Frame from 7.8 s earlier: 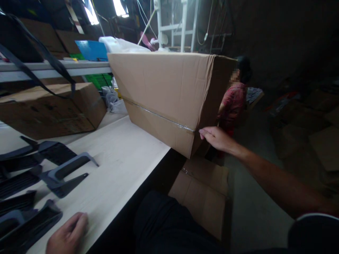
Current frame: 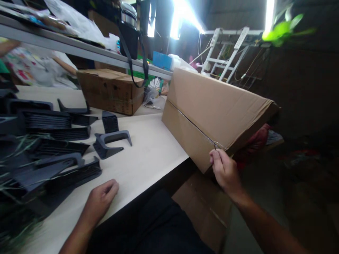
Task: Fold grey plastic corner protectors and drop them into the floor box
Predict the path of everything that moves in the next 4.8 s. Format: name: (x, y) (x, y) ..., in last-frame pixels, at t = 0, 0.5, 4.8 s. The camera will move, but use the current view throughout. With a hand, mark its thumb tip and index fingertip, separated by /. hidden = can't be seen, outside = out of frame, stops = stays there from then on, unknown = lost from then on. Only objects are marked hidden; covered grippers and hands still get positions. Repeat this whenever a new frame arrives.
large cardboard box: (215, 116) (213, 119) (191, 126)
right hand: (213, 152)/(209, 156) (178, 128)/(181, 127) (127, 103)/(130, 101)

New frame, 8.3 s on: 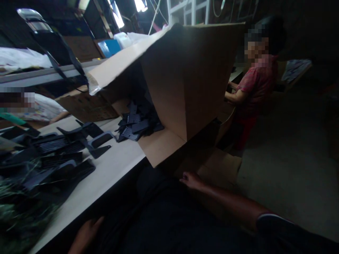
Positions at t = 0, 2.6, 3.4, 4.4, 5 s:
grey plastic corner protector: (69, 176) (69, 176) (66, 182) (60, 203) (54, 201)
green woven sack: (21, 215) (21, 215) (21, 215) outside hidden
left hand: (108, 216)/(100, 225) (75, 186)/(77, 197) (67, 191)/(72, 200) outside outside

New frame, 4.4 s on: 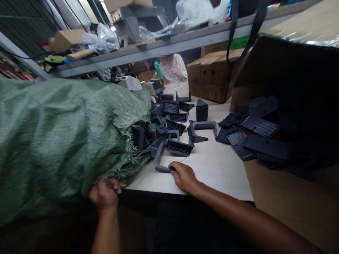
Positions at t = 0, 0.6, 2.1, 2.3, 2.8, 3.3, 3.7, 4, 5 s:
grey plastic corner protector: (162, 159) (160, 154) (213, 156) (207, 170) (204, 187) (197, 186) (181, 176) (182, 171) (135, 186)
green woven sack: (69, 145) (36, 142) (105, 134) stops
left hand: (108, 178)/(112, 179) (106, 172)/(107, 175) (168, 189)/(167, 191) (183, 188)/(179, 172) (194, 190)/(194, 190) (193, 191)/(190, 191) (182, 171)/(177, 173) (180, 171)/(182, 166) (136, 178)/(139, 182)
right hand: (173, 173)/(168, 170) (169, 168)/(164, 165) (231, 163)/(233, 157) (226, 171)/(225, 166) (222, 182)/(215, 172) (212, 184)/(207, 171) (211, 167)/(211, 156) (193, 168)/(191, 166) (190, 169)/(189, 166)

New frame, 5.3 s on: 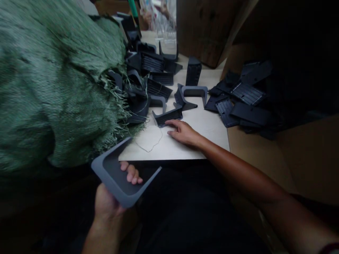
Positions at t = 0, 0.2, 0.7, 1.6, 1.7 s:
grey plastic corner protector: (123, 176) (132, 185) (132, 190) outside outside
flat black plastic plate: (249, 114) (249, 114) (250, 113) (223, 110) (222, 111)
left hand: (125, 172)/(123, 172) (128, 178)/(128, 177) (133, 193)/(128, 173) outside/(138, 238) outside/(138, 248)
right hand: (169, 133)/(164, 124) (173, 137)/(166, 128) (234, 128)/(240, 114) (228, 127)/(236, 114) (228, 128)/(236, 115)

